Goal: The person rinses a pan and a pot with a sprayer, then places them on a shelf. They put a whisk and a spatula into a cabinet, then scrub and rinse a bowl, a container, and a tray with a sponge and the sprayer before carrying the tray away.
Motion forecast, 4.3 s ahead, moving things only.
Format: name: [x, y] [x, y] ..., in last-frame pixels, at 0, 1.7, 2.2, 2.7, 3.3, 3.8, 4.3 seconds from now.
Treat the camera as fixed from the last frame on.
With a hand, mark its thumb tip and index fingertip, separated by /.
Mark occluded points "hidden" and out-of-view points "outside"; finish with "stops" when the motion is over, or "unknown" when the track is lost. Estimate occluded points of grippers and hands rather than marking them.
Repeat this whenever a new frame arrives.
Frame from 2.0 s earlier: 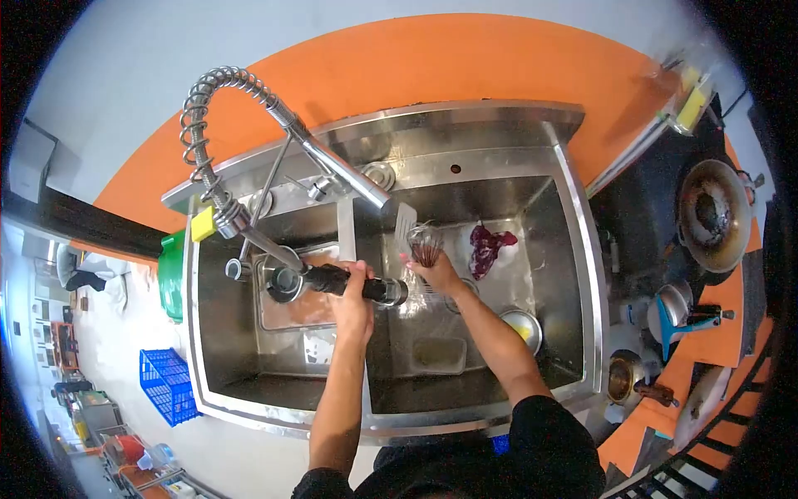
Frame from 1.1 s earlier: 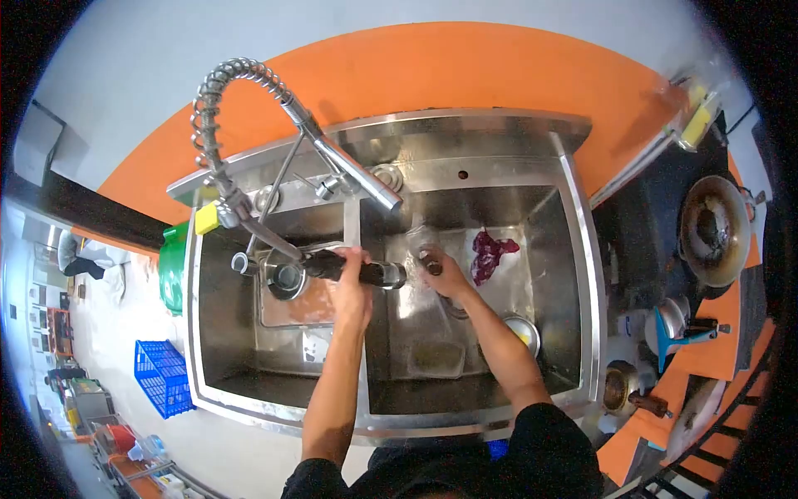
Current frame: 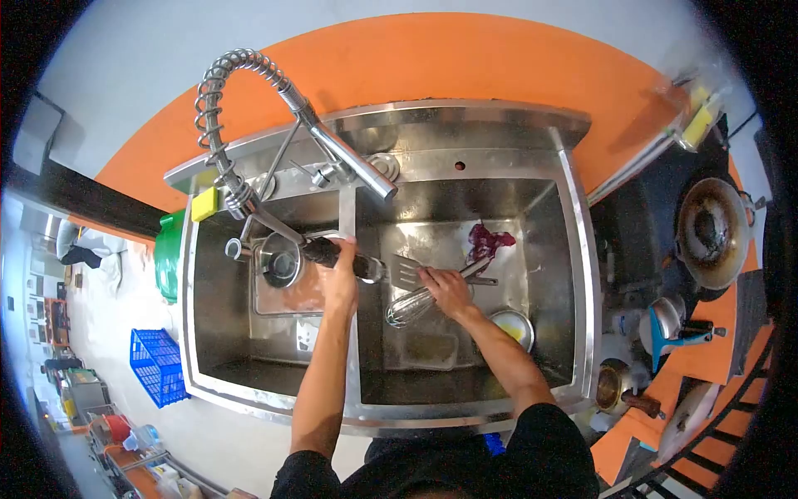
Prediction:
metal whisk and slotted spatula: [424, 287] hidden outside outside outside hidden hidden
blue plastic crate: [494, 443] outside [455, 474] stops
left hand: [351, 238]/[347, 244] outside outside unknown
right hand: [435, 285]/[422, 267] [184, 451]/[174, 443] outside outside outside unknown

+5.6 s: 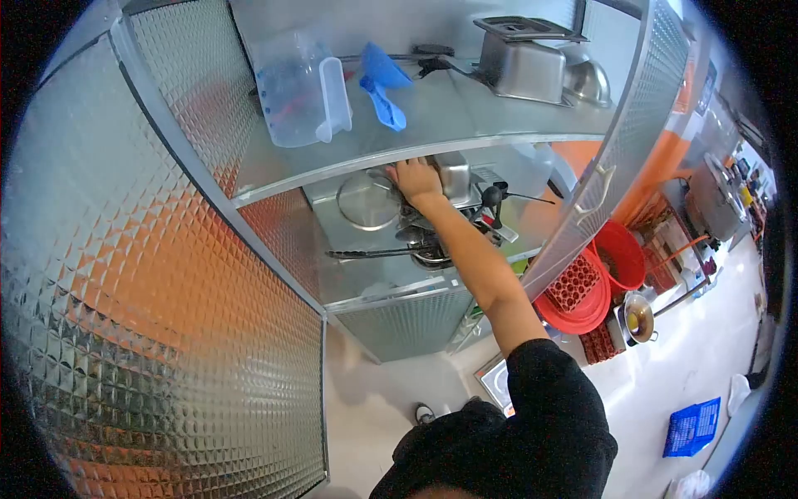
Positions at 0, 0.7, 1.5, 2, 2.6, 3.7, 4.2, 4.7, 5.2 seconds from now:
textured glass cabinet door: [150, 312] [217, 354] hidden hidden hidden hidden hidden hidden hidden
left hand: outside/[181, 472] outside [694, 416]/[691, 412] unknown
right hand: [390, 169]/[402, 152] [477, 380]/[476, 375] outside unknown

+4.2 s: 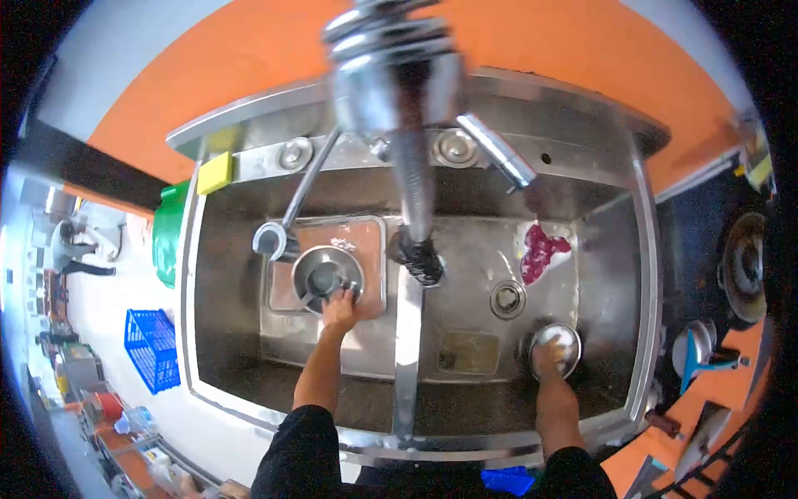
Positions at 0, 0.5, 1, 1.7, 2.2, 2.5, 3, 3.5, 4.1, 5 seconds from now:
stainless steel mixing bowl: [328, 278] [339, 278] [282, 337] [242, 383] [214, 372] [270, 349] [225, 363] [259, 378] [206, 357] [251, 365]
soapy yellow sponge: [554, 346] [561, 341] [346, 374] [258, 315] [224, 326] [232, 315] [216, 371] [188, 363] [209, 310] [216, 378]
left hand: [358, 304]/[351, 287] [335, 283]/[333, 280] [274, 335]/[280, 323] [222, 358]/[235, 357] [183, 360]/[208, 360] [254, 340]/[262, 337] [190, 349]/[201, 338] [239, 354]/[248, 354] [170, 341]/[187, 339] [238, 382]/[245, 367]
right hand: [545, 343]/[565, 338] [558, 337]/[567, 337] [349, 374]/[363, 344] [254, 289]/[273, 294] [228, 301]/[233, 292] [237, 309]/[253, 284] [223, 367]/[234, 335] [186, 340]/[202, 333] [225, 306]/[236, 287] [243, 394]/[249, 378]

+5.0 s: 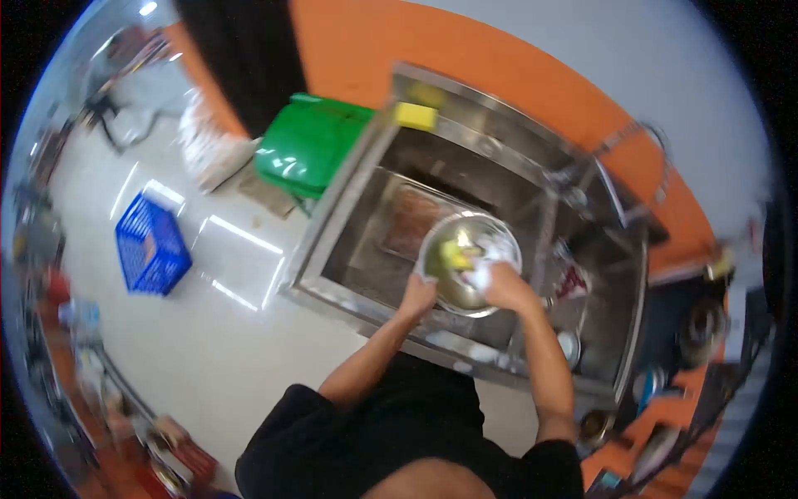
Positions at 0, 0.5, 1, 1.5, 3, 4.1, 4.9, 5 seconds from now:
stainless steel mixing bowl: [470, 262] [487, 288] [496, 290] [522, 296] [544, 305] stops
soapy yellow sponge: [459, 258] [461, 275] [489, 287] [557, 281] [559, 317] [571, 311] [565, 292] [531, 281]
small dark cup with handle: hidden hidden hidden [516, 266] [474, 240] [451, 256] [514, 293] [507, 293]
left hand: [437, 276]/[436, 268] [459, 289]/[461, 278] [484, 303]/[486, 294] [513, 312]/[518, 294] [475, 239]/[469, 240] [455, 242]/[453, 245] [506, 276]/[508, 276] [516, 283]/[518, 279]
right hand: [473, 278]/[472, 270] [473, 280]/[471, 270] [508, 277]/[516, 257] [543, 298]/[543, 290] [553, 312]/[554, 309] [573, 309]/[576, 311] [556, 293]/[566, 276] [525, 282]/[535, 267]

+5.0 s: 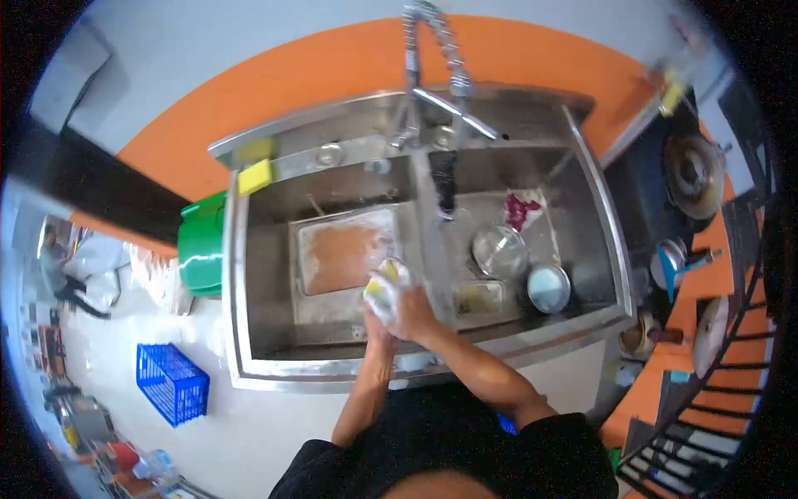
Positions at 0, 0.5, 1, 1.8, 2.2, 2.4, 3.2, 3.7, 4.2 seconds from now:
soapy yellow sponge: [384, 286] [337, 262] [305, 316] [314, 308] [319, 309] [322, 310] [452, 298] [515, 255] [530, 274]
small dark cup with handle: [382, 303] [334, 297] [333, 308] [332, 323] [331, 327] [332, 330] [432, 271] [492, 243] [517, 240]
left hand: [385, 289]/[390, 280] [299, 300]/[311, 293] [286, 304]/[295, 304] [304, 311]/[323, 299] [312, 315]/[318, 294] [307, 326]/[314, 303] [432, 285]/[432, 254] [491, 220]/[502, 225] [464, 301]/[457, 304]
right hand: [378, 291]/[381, 269] [328, 277]/[331, 263] [291, 322]/[288, 292] [336, 334]/[327, 309] [335, 320]/[337, 314] [320, 319]/[319, 313] [437, 305]/[444, 289] [522, 266]/[524, 249] [535, 272]/[535, 266]

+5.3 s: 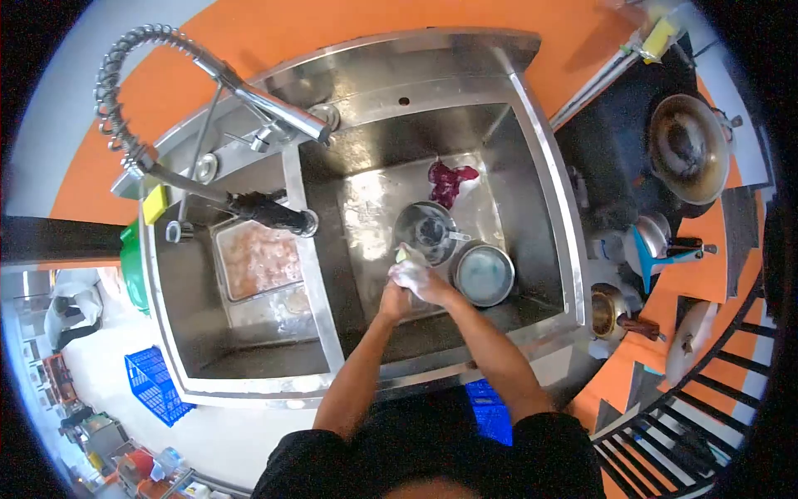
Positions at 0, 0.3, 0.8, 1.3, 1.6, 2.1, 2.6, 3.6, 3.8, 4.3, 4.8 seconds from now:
soapy yellow sponge: [407, 263] [386, 242] [405, 259] [438, 297] [445, 287] [485, 278] [473, 261] [324, 326] [333, 338] [330, 341] [339, 328]
small clear plastic piece: [401, 279] [379, 281] [404, 282] [410, 247] [418, 240] hidden hidden hidden hidden hidden hidden
clear rectangular plastic container: [402, 293] [402, 293] [402, 293] [402, 293] [402, 293] [393, 299] [370, 298] [327, 327] [320, 339] [321, 328] [321, 338]
left hand: [406, 286]/[407, 275] [389, 274]/[393, 277] [414, 278]/[414, 263] [411, 252]/[408, 244] [390, 277]/[384, 276] [379, 302]/[375, 295] [363, 306]/[358, 297] [299, 333]/[300, 322] [291, 341]/[294, 329] [298, 336]/[301, 334] [298, 348]/[296, 334]
right hand: [403, 272]/[401, 263] [387, 229]/[385, 224] [415, 246]/[413, 245] [427, 277]/[427, 273] [430, 274]/[439, 271] [468, 285]/[476, 283] [467, 269]/[473, 261] [329, 340]/[336, 335] [333, 351]/[337, 346] [342, 363]/[346, 358] [332, 344]/[338, 341]

